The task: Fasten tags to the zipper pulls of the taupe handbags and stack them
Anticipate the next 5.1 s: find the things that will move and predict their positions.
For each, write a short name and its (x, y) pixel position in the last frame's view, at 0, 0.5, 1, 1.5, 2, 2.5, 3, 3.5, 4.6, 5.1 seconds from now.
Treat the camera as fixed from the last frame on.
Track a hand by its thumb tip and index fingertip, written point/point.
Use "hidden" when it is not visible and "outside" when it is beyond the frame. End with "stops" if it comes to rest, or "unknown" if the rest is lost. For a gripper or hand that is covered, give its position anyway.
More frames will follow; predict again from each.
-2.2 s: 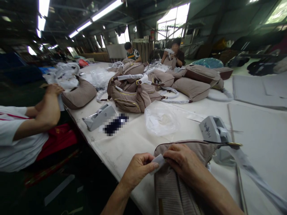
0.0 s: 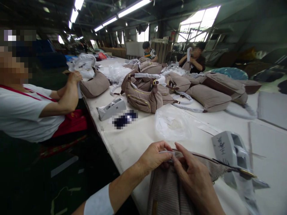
taupe corduroy handbag: (177, 185) (176, 184) (176, 180) (176, 179) (176, 179) (178, 181) (179, 183) (182, 182) (180, 173) (177, 177)
small white paper tag: (170, 155) (165, 154) (165, 152) (164, 151) (163, 154) (165, 156) (162, 156) (164, 157) (161, 157) (161, 157)
left hand: (175, 155)/(171, 152) (167, 154)/(165, 155) (168, 151)/(167, 155) (166, 152)/(165, 153) (164, 155)/(167, 155) (162, 157)/(167, 161) (165, 158)/(167, 152) (170, 158)/(163, 163) (163, 157)/(158, 161) (164, 157)/(158, 162)
right hand: (177, 157)/(175, 145) (174, 154)/(170, 143) (172, 152)/(172, 158) (170, 154)/(169, 158) (175, 159)/(170, 162) (173, 158)/(168, 160) (171, 162)/(169, 163) (191, 174)/(187, 173) unknown

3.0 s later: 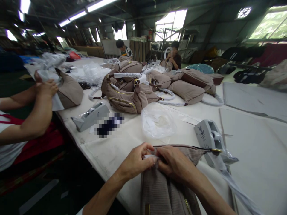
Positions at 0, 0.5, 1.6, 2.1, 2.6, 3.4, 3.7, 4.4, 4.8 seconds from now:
taupe corduroy handbag: (170, 182) (173, 181) (171, 170) (168, 176) (180, 186) (175, 186) (175, 188) (176, 190) (175, 183)
small white paper tag: (151, 158) (153, 159) (151, 159) (150, 159) (167, 164) (166, 164) (166, 163) (169, 164) (167, 166)
left hand: (154, 160)/(156, 153) (159, 159)/(153, 165) (153, 158)/(148, 164) (153, 159)/(149, 165) (169, 164)/(166, 169) (170, 164)/(168, 168) (170, 161)/(168, 166) (174, 164)/(171, 172) (170, 164)/(168, 172)
right hand: (160, 162)/(159, 163) (180, 170)/(176, 170) unknown

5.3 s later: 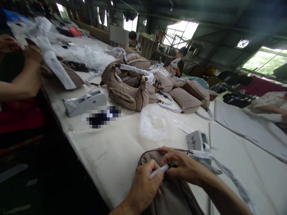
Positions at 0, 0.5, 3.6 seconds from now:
left hand: (164, 170)/(160, 177) (159, 166)/(156, 171) unknown
right hand: (167, 171)/(161, 168) (162, 165)/(158, 167) (175, 115)/(176, 114)

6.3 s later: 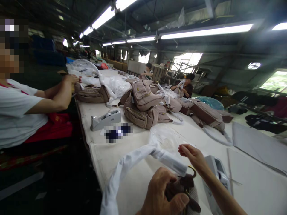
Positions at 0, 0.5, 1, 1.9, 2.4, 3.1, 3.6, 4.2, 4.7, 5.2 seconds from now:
taupe corduroy handbag: (182, 194) (179, 197) (176, 200) (170, 211) outside outside outside (164, 214) (166, 212) (169, 209)
small white paper tag: hidden hidden hidden (176, 191) (169, 198) (163, 185) (163, 181) (164, 178) (174, 169) (170, 169)
right hand: (181, 147)/(178, 150) (159, 139)/(160, 142) (175, 139)/(175, 142) (180, 177)/(183, 183) (184, 177)/(177, 176) (184, 172)/(180, 174) (183, 172)/(180, 175) (184, 172)/(183, 174) (186, 171)/(180, 168) (184, 166)/(182, 170)

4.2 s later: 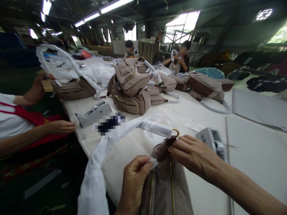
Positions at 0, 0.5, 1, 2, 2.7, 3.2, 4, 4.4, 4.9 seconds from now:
taupe corduroy handbag: (166, 184) (168, 182) (169, 180) (172, 180) (173, 182) (173, 180) (182, 182) (183, 184) (180, 184)
small white paper tag: (152, 163) (161, 154) (158, 154) (155, 159) (158, 161) (159, 163) (169, 161) stops
left hand: (153, 162)/(151, 160) (163, 152)/(164, 152) (163, 154)/(162, 150) (159, 156)/(162, 157) (161, 159)/(163, 160) (154, 151)/(160, 154) (174, 164)/(169, 166) (176, 164)/(169, 163) (174, 164)/(170, 168)
right hand: (172, 154)/(173, 156) (174, 154)/(167, 152) (172, 149)/(170, 153) (165, 151)/(163, 154) (172, 161)/(164, 156) (174, 161)/(166, 155) (238, 163)/(238, 170) (245, 170)/(242, 172) (233, 186)/(234, 195)

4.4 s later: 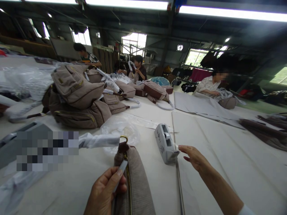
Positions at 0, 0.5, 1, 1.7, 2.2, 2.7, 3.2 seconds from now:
taupe corduroy handbag: (134, 184) (131, 185) (121, 187) (120, 190) (115, 191) (114, 193) (115, 193)
small white paper tag: (122, 168) (123, 169) (127, 169) (130, 171) (131, 175) (129, 192) (129, 190)
left hand: (126, 169)/(123, 170) (125, 169)/(125, 174) (127, 169)/(129, 175) (128, 172)/(130, 182) (129, 175)/(132, 186) (133, 179)/(137, 186) (136, 176)/(138, 183)
right hand: (179, 148)/(178, 150) (174, 163)/(176, 169) (124, 170)/(135, 175) (128, 172)/(134, 178) (129, 170)/(136, 174) (128, 176)/(133, 181) (129, 177)/(134, 184)

